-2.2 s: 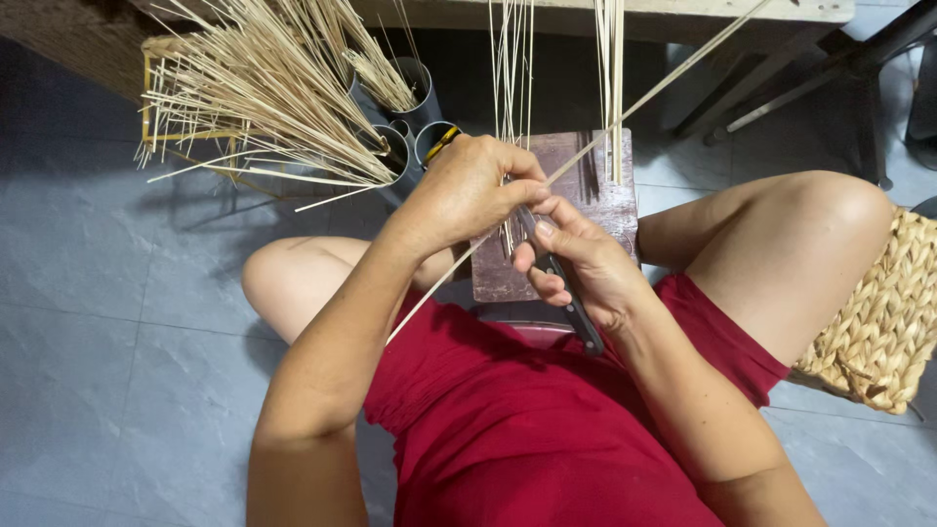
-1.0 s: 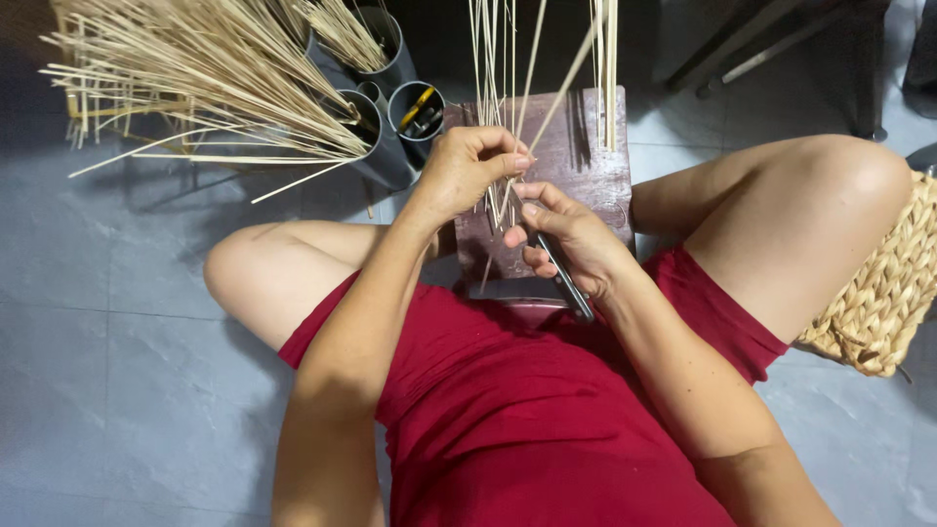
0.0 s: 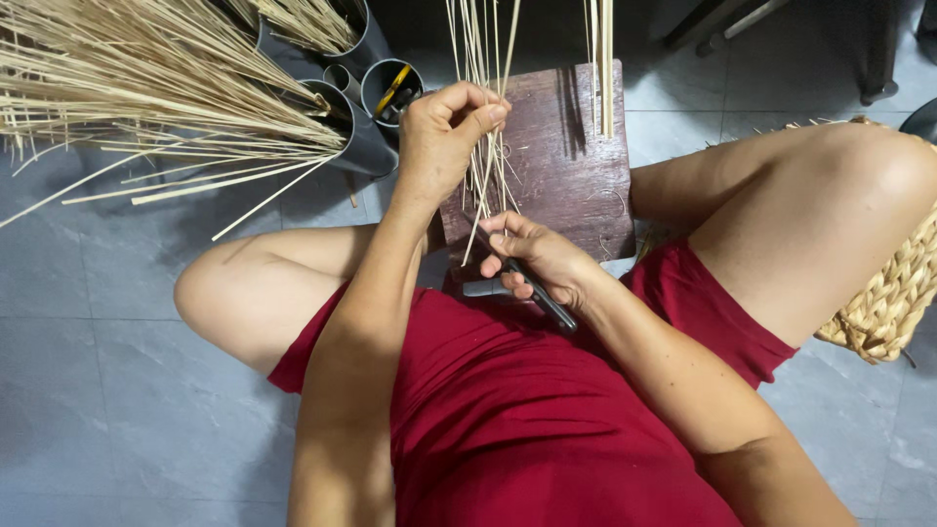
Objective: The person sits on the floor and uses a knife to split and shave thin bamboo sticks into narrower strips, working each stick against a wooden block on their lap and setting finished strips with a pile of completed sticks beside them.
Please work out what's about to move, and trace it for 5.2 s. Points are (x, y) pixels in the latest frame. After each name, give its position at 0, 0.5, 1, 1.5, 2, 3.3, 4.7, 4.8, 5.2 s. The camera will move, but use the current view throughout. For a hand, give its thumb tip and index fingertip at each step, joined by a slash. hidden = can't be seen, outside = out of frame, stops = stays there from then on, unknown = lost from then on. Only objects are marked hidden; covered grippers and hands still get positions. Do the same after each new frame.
black-handled knife: (524, 281) (518, 298) (550, 219) (557, 177) (567, 161) (700, 198) (712, 202) (715, 203) (706, 206)
thin bamboo strip: (495, 124) (467, 89) (477, 127) (457, 130) (452, 148) (273, 261) (400, 194) (401, 192) (372, 229)
split bamboo strip: (483, 124) (475, 94) (490, 118) (537, 106) (593, 11) stops
left hand: (501, 109)/(500, 113) (442, 10)/(446, 14) (482, 95)/(486, 86) (473, 131)/(471, 107) (473, 159)/(473, 141) (101, 305)/(108, 293) (433, 231)/(451, 237) (416, 234)/(434, 236) (448, 221)/(466, 225)
right hand: (496, 236)/(485, 229) (481, 257)/(470, 256) (527, 185)/(514, 175) (523, 129)/(522, 137) (535, 116)/(531, 96) (684, 165)/(685, 166) (707, 163)/(706, 167) (708, 163)/(707, 167) (695, 166)/(696, 169)

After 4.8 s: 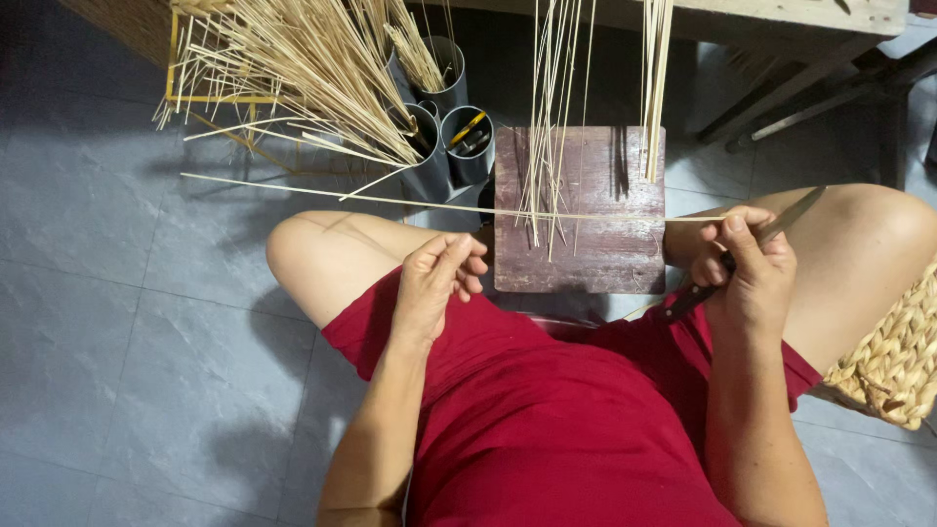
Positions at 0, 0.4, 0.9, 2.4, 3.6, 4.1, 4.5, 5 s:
black-handled knife: (742, 253) (734, 256) (834, 257) (855, 258) hidden (583, 244) (591, 242) (604, 239)
thin bamboo strip: (461, 208) (432, 232) (541, 189) (477, 129) (543, 152) (536, 124) (529, 155) (460, 75)
left hand: (470, 242)/(484, 249) (500, 234)/(514, 243) (178, 265)/(198, 269) (413, 262)/(431, 260) (547, 153)/(547, 134) (522, 182)/(530, 171) (540, 150)/(549, 141) outside
right hand: (738, 217)/(736, 221) (726, 219)/(727, 223) (838, 218)/(835, 237) (897, 214)/(887, 195) (530, 225)/(529, 234) (548, 185)/(540, 180) (533, 255)/(533, 269) (531, 290)/(541, 286)

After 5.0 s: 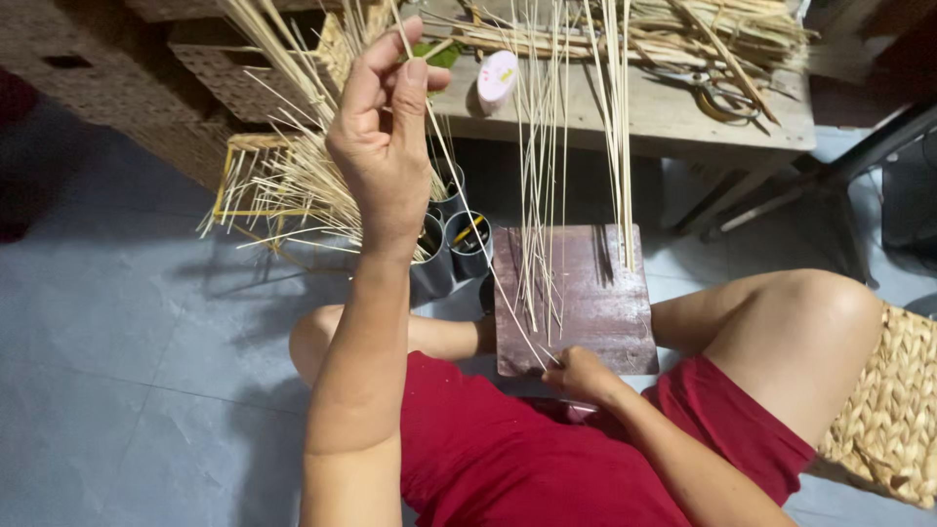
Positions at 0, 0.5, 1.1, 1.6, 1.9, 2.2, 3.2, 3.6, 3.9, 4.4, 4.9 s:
black-handled knife: (596, 323) (608, 320) (615, 333) (611, 346) (605, 354) (605, 356) (598, 355) (592, 349) (602, 342) (586, 348) (525, 363)
thin bamboo strip: (461, 190) (483, 347) (511, 382) (518, 387) (520, 388) (523, 389) (521, 389) (520, 389) (520, 385) (513, 335) (478, 336)
left hand: (417, 66)/(413, 29) (533, 267)/(541, 213) (559, 317)/(585, 267) (571, 319)/(581, 279) (572, 313)/(574, 285) (571, 314)/(574, 287) (566, 315)/(568, 292) (562, 306)/(561, 295) (560, 311)/(558, 295) (556, 305)/(549, 255) (554, 163)/(542, 167)
right hand: (533, 375)/(543, 371) (599, 300)/(570, 282) (632, 334)/(616, 272) (624, 335)/(606, 282) (619, 340)/(595, 289) (621, 343)/(594, 289) (612, 340)/(589, 293) (602, 332)/(583, 290) (612, 326)/(595, 282) (580, 321)/(566, 286) (498, 331)/(482, 318)

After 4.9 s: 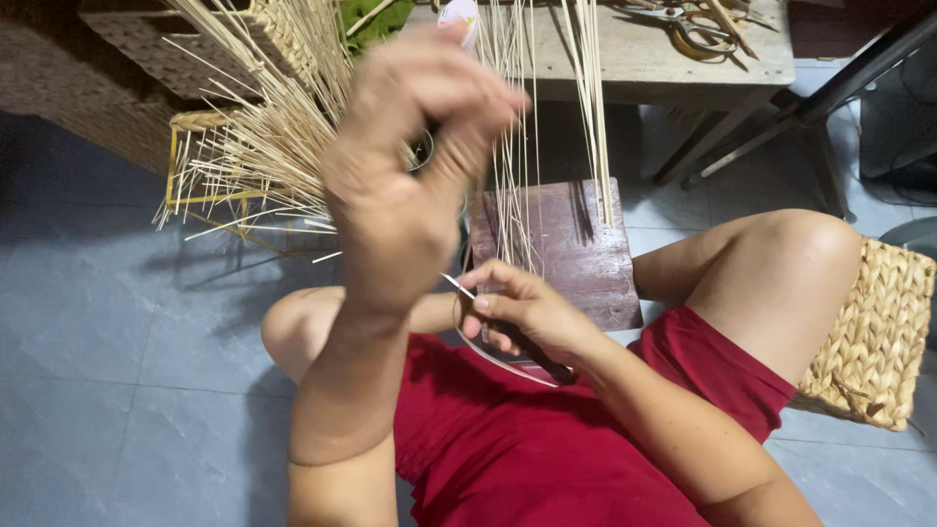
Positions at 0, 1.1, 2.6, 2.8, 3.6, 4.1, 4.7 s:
black-handled knife: (508, 329) (529, 338) (553, 283) (560, 259) (627, 204) (626, 218) (632, 218)
thin bamboo strip: (457, 307) (473, 206) (519, 211) (516, 175) stops
thicker bamboo stick: (602, 102) (602, 102) (602, 102) (602, 102) (602, 102) (626, 13) (625, 21)
left hand: (511, 116)/(498, 121) (444, 79)/(458, 85) (505, 153)/(490, 124) (488, 197)/(472, 175) (513, 223)/(488, 199) (511, 225)/(488, 196) (528, 254)/(532, 234)
right hand: (478, 299)/(461, 287) (506, 318)/(497, 311) (521, 228)/(511, 230) (530, 205)/(533, 192) (609, 184)/(628, 168) (606, 184)/(605, 197) (603, 198)/(601, 191)

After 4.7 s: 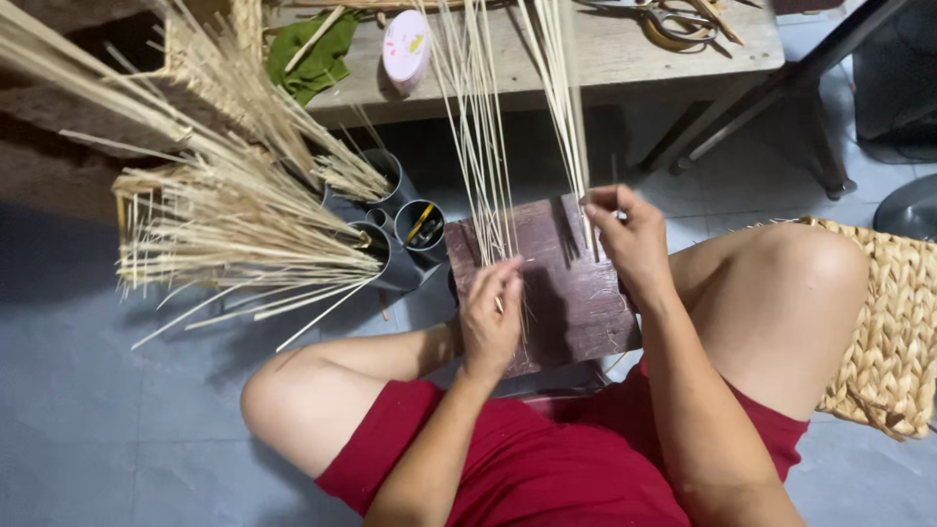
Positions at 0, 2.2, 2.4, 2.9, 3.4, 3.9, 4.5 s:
black-handled knife: (621, 227) hidden hidden hidden (548, 427) (592, 464) (594, 468)
thicker bamboo stick: (577, 102) (421, 426) (414, 419) (411, 433) (420, 453) (383, 445) (373, 435)
left hand: (515, 279)/(517, 258) (473, 393)/(475, 380) (450, 390)/(453, 365) (451, 409)/(458, 388) (506, 406)/(503, 366) (499, 423)/(499, 397) (503, 431)/(501, 407)

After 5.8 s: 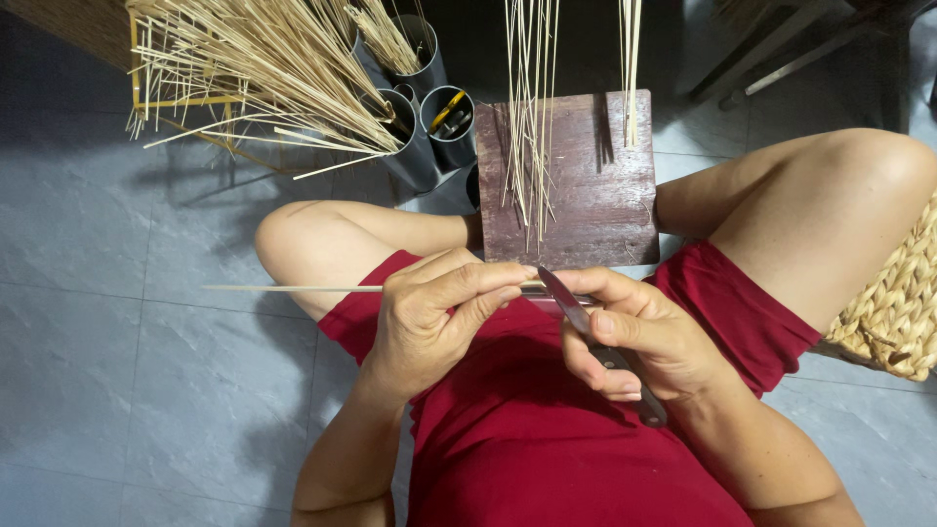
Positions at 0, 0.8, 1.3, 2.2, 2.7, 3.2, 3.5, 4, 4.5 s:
thicker bamboo stick: (378, 288) (373, 311) (379, 319) (406, 308) (401, 301) (396, 299) (392, 298) (393, 306) (407, 328)
left hand: (519, 292)/(521, 269) (523, 290)/(527, 273) (528, 285)/(533, 267) (524, 278)/(530, 262) (532, 295)/(531, 279) (533, 297)/(528, 279) (533, 294)/(530, 280) (546, 302)/(538, 291) (537, 310)/(537, 303)
right hand: (604, 316)/(555, 279) (593, 308)/(565, 286) (593, 294)/(572, 281) (616, 316)/(562, 281) (600, 318)/(560, 291) (601, 320)/(569, 294) (598, 318)/(567, 296) (598, 310)/(583, 296) (609, 307)/(585, 296)

